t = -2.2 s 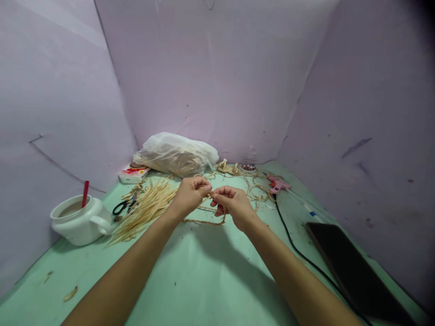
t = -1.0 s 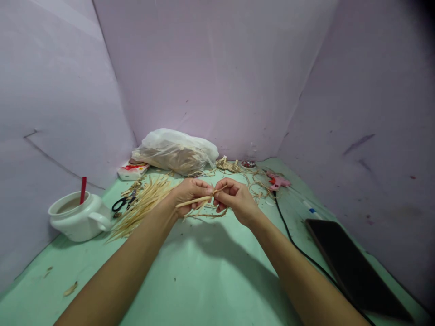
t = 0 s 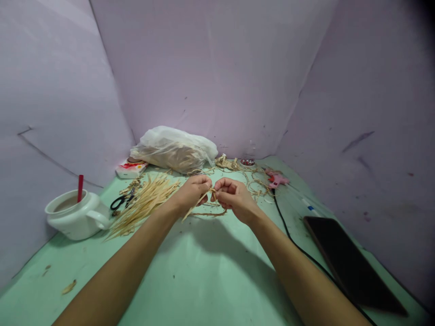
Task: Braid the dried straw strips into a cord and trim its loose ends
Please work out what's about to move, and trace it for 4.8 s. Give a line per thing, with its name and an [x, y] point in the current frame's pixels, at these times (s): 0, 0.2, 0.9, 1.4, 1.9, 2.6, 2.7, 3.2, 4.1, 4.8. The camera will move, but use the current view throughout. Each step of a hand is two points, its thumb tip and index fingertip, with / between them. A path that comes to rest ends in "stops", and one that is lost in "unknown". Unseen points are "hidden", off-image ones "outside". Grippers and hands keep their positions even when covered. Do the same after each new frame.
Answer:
braided straw cord: [222, 212] [223, 213] [226, 216] [226, 217] [210, 209] [203, 179] [192, 178] [230, 187] [223, 206] [218, 206]
left hand: [215, 186]/[210, 189] [211, 185]/[208, 188] [206, 176]/[206, 180] [207, 177]/[208, 182] [201, 174]/[201, 179] [174, 158]/[176, 164] [143, 142]/[149, 146] [201, 209]/[198, 218] [214, 212]/[217, 225] [176, 179]/[175, 177]
right hand: [214, 194]/[217, 190] [218, 184]/[218, 189] [215, 185]/[216, 190] [215, 188]/[217, 190] [210, 192]/[210, 196] [215, 207]/[213, 195] [225, 187]/[224, 188] [242, 154]/[245, 151] [223, 234]/[217, 227] [221, 236]/[221, 231]

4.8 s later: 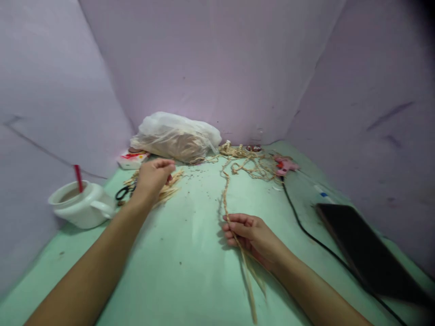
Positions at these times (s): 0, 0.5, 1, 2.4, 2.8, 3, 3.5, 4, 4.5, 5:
braided straw cord: [225, 195] [229, 195] [229, 193] [237, 185] [227, 199] [227, 193] [226, 189] [227, 183] [228, 184] [226, 195]
black-handled scissors: [128, 191] hidden hidden [242, 211] [208, 199] [208, 207] stops
right hand: [229, 225]/[228, 220] [228, 227]/[227, 223] [227, 228]/[227, 224] [242, 203]/[238, 210] [240, 203]/[239, 209] [246, 170]/[240, 168] [242, 167]/[236, 167] [260, 159]/[256, 161] [265, 158]/[261, 157] [242, 201]/[252, 216]

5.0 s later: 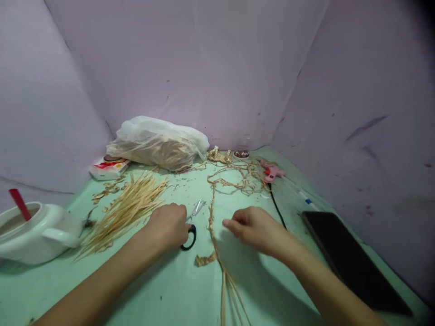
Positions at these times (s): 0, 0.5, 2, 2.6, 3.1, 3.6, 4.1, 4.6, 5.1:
braided straw cord: [211, 210] [213, 211] [235, 193] [222, 183] [217, 187] [221, 152] [207, 194] [206, 195] [205, 199]
black-handled scissors: [190, 223] [190, 216] [204, 193] [210, 212] [207, 215] [184, 198] [197, 211] stops
left hand: [192, 219]/[183, 219] [182, 231]/[184, 221] [206, 186]/[208, 190] [207, 209]/[204, 207] [207, 217]/[214, 223] [184, 188]/[189, 197] [206, 215]/[203, 208] [209, 218]/[201, 206] [212, 221]/[203, 207]
right hand: [227, 218]/[238, 233] [224, 246]/[226, 251] [234, 206]/[235, 197] [213, 206]/[208, 198] [208, 210]/[208, 208] [239, 111]/[239, 97] [207, 232]/[214, 226] [208, 240]/[210, 231] [212, 224]/[208, 235]

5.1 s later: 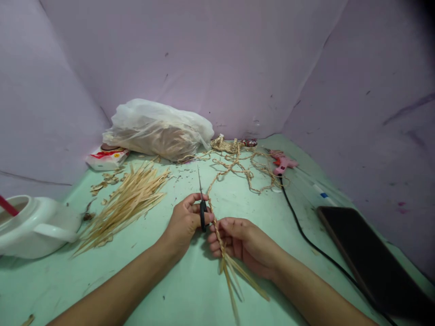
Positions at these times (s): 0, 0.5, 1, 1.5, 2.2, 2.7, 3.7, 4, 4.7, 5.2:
braided straw cord: [210, 192] [213, 195] [229, 190] [234, 191] [234, 191] [222, 194] [226, 192] [230, 192] [226, 186] [223, 187]
black-handled scissors: [203, 206] [200, 201] [210, 212] [215, 219] [216, 218] [202, 202] [201, 199] [216, 224] [214, 215] [212, 214]
left hand: [218, 216]/[208, 200] [216, 210]/[205, 196] [208, 225]/[214, 211] [204, 231]/[217, 208] [200, 229]/[218, 227] [218, 210]/[208, 200] [208, 214]/[208, 198] [205, 238]/[215, 214] [206, 231]/[212, 205] [201, 230]/[212, 207]
right hand: [219, 221]/[214, 232] [211, 234]/[218, 238] [226, 214]/[228, 214] [230, 217]/[226, 213] [233, 214]/[233, 216] [223, 236]/[222, 230] [231, 211]/[230, 210] [235, 206]/[232, 203] [236, 211]/[232, 202] [233, 212]/[230, 211]

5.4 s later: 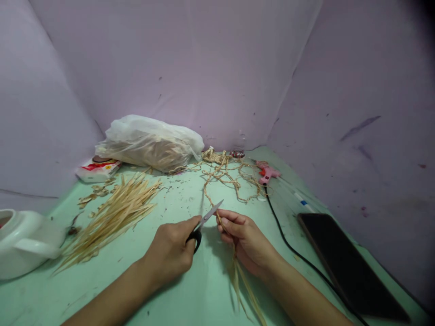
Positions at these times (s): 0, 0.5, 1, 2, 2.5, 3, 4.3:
braided straw cord: [207, 197] [205, 208] [205, 211] [223, 193] [223, 195] [226, 195] [218, 196]
black-handled scissors: [200, 224] [197, 198] [197, 196] [211, 217] [208, 221] [208, 221] [205, 215]
left hand: [190, 239]/[205, 225] [210, 200]/[202, 193] [210, 202]/[201, 190] [202, 230]/[211, 218] [198, 233]/[212, 209] [195, 236]/[217, 221] [196, 228]/[209, 206]
right hand: [217, 221]/[215, 215] [212, 221]/[209, 223] [208, 225]/[209, 224] [224, 214]/[226, 213] [223, 216]/[224, 213] [222, 217]/[227, 216] [222, 216]/[220, 209]

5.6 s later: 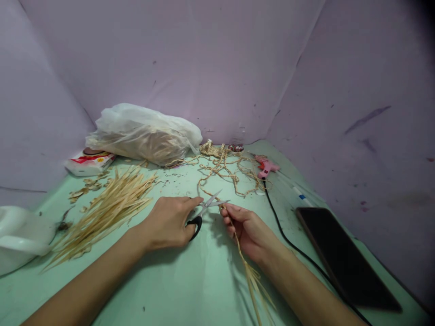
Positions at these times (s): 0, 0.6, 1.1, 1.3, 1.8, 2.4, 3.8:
braided straw cord: [209, 194] [211, 191] [213, 191] [213, 190] [219, 188] [222, 189] [223, 192]
left hand: [193, 223]/[205, 207] [191, 223]/[205, 203] [190, 221]/[207, 205] [188, 220]/[205, 206] [193, 223]/[205, 195] [193, 218]/[202, 195] [195, 223]/[206, 196]
right hand: [224, 207]/[223, 206] [225, 209]/[226, 206] [225, 209]/[225, 202] [225, 208]/[224, 201] [230, 205]/[228, 196] [226, 205]/[224, 198] [227, 209]/[226, 198]

